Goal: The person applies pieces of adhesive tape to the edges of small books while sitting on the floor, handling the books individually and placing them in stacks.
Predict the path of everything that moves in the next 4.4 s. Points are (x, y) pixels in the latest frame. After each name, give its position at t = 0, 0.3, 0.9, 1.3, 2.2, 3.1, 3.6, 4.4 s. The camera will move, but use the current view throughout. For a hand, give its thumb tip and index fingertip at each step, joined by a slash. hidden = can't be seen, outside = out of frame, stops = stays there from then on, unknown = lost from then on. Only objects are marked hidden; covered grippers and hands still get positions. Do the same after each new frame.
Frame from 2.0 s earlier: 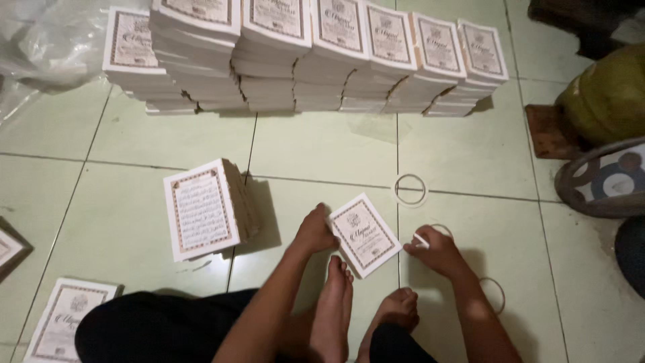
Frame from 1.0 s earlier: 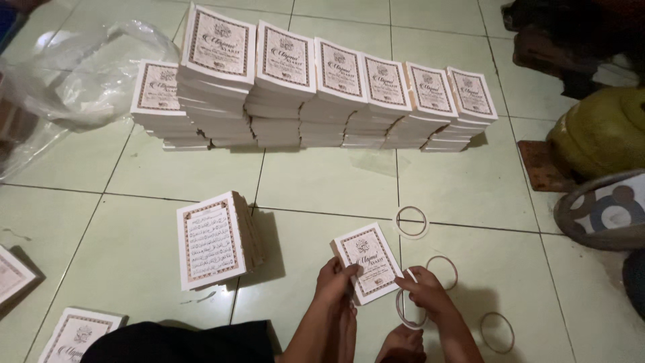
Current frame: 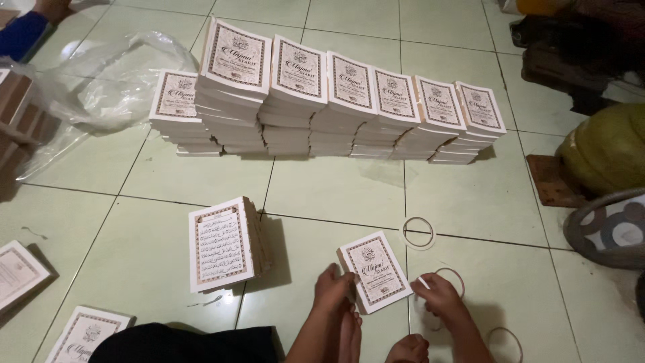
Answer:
thin roll of white adhesive tape: (426, 310) (411, 321) (383, 321) (379, 327) (380, 333) (376, 315) (376, 330) (372, 343)
left hand: (350, 284)/(339, 286) (379, 302)/(383, 290) (367, 319)/(377, 313) (370, 332)/(381, 318) (364, 304)/(366, 303) (361, 288)/(359, 290) (343, 250)/(347, 250) (336, 255)/(341, 257)
right hand: (414, 289)/(417, 292) (396, 314)/(393, 306) (376, 331)/(371, 312) (376, 343)/(370, 322) (376, 321)/(373, 321) (376, 295)/(374, 299) (381, 317)/(378, 315) (371, 325)/(370, 325)

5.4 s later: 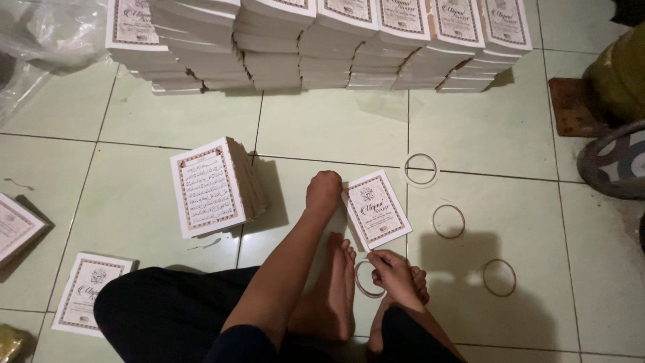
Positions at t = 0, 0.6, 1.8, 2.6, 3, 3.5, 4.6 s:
left hand: (330, 197)/(334, 200) (345, 204)/(343, 207) (353, 223)/(347, 199) (343, 196)/(338, 207) (353, 190)/(348, 195) (348, 193)/(347, 192) (343, 193)/(344, 194)

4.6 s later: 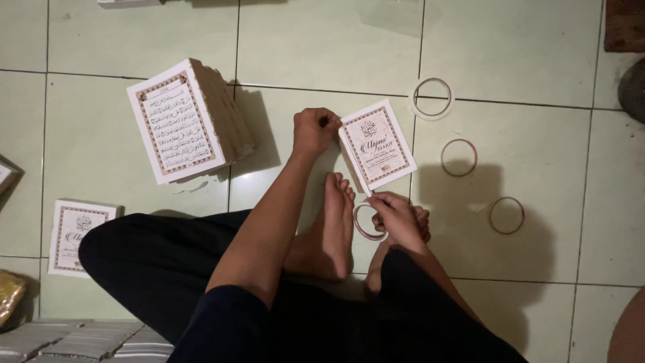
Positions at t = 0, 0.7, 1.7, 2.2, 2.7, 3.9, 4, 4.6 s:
small white book with ornate border: (377, 144) (377, 144) (377, 144) (377, 144) (377, 144) (380, 146) (385, 146) (292, 133)
left hand: (339, 127)/(340, 128) (337, 129)/(340, 130) (337, 128)/(339, 128) (352, 153)/(341, 134) (370, 196)/(342, 132) (373, 171)/(350, 157) (384, 164)/(359, 149) (286, 164)/(278, 124)

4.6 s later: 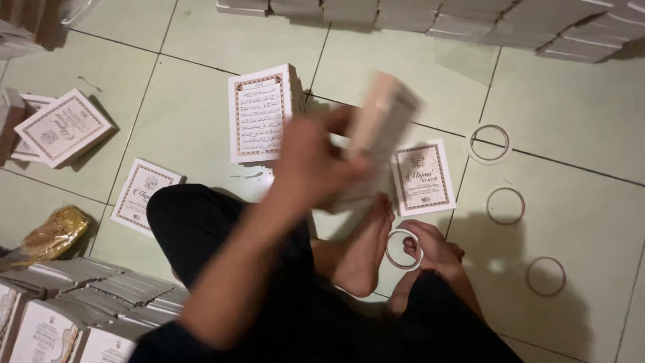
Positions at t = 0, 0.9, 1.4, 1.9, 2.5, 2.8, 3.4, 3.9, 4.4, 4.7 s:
small white book with ornate border: (375, 139) (266, 116) stops
small white book with ornate border: (422, 177) (422, 177) (422, 177) (422, 177) (422, 177) (422, 177) (422, 177) (403, 158) stops
thin roll of white adhesive tape: (404, 249) (404, 250) (405, 251) (406, 249) (408, 250) (416, 239) (439, 243) (427, 217) (388, 206) (370, 211)
left hand: (364, 163)/(365, 129) (278, 120)/(220, 100) (269, 142)/(236, 127) (255, 137)/(261, 131) (220, 138)/(256, 139) (212, 179)/(245, 173) (398, 183)/(394, 151) (377, 166)/(371, 140) (384, 211)/(387, 197) (377, 215)/(377, 204)
right hand: (402, 230)/(401, 231) (402, 230)/(402, 232) (403, 229)/(402, 233) (408, 249)/(398, 240) (408, 228)/(410, 227) (423, 243)/(416, 223) (440, 215)/(449, 218) (431, 199)/(432, 191) (385, 213)/(384, 202) (378, 226)/(374, 208)

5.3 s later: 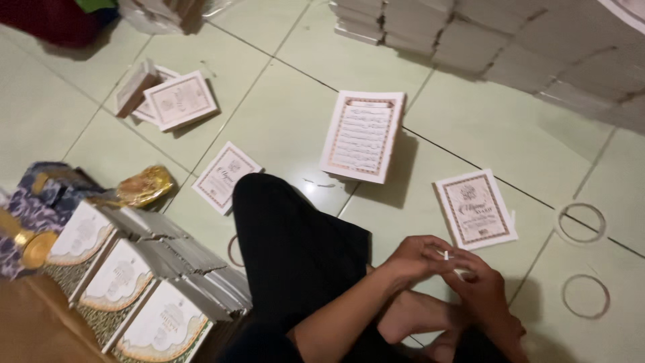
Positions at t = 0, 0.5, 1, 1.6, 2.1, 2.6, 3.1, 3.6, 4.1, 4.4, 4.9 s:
thin roll of white adhesive tape: (447, 262) (442, 280) (448, 278) (452, 284) (455, 282) (455, 283) (458, 282) (455, 282) (453, 283) (452, 283) (460, 271)
left hand: (458, 271)/(452, 260) (446, 261)/(447, 258) (448, 236)/(449, 233) (453, 185)/(456, 185) (447, 186)/(449, 186) (444, 188)/(447, 189) (441, 189)/(447, 190) (438, 190)/(439, 185) (466, 255)/(453, 205) (464, 257)/(451, 204) (474, 237)/(431, 203)
right hand: (448, 277)/(447, 272) (459, 272)/(457, 269) (457, 260)/(450, 268) (468, 266)/(464, 268) (469, 263)/(465, 264) (466, 260)/(463, 265) (469, 259)/(464, 269) (466, 257)/(460, 267) (466, 262)/(461, 266) (463, 263)/(459, 270) (462, 265)/(456, 270)

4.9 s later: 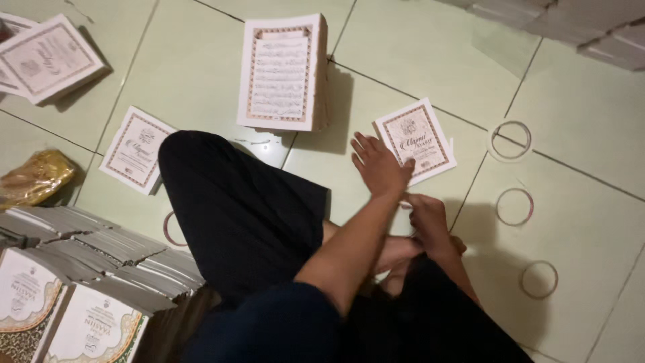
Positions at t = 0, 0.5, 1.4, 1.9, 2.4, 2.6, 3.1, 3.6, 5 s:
small white book with ornate border: (416, 141) (430, 142) outside (284, 71) (292, 74) (290, 77) (292, 82) (289, 86) (312, 129)
thin roll of white adhesive tape: (405, 207) (405, 207) (399, 222) (402, 218) (351, 127) (340, 121) (337, 110) (340, 113) hidden
left hand: (415, 171)/(371, 144) (423, 151)/(402, 141) (263, 46)/(264, 34) (254, 52)/(203, 37) (281, 57)/(269, 66) (295, 96)/(279, 75) (294, 69)/(231, 56) (202, 45)/(241, 83) (280, 134)/(247, 145)
right hand: (406, 201)/(402, 207) (407, 204)/(406, 209) (407, 202)/(406, 214) (411, 196)/(413, 208) (325, 83)/(336, 94) (300, 79)/(335, 86) (303, 84)/(331, 87) (297, 91)/(333, 89) (335, 130)/(334, 130)

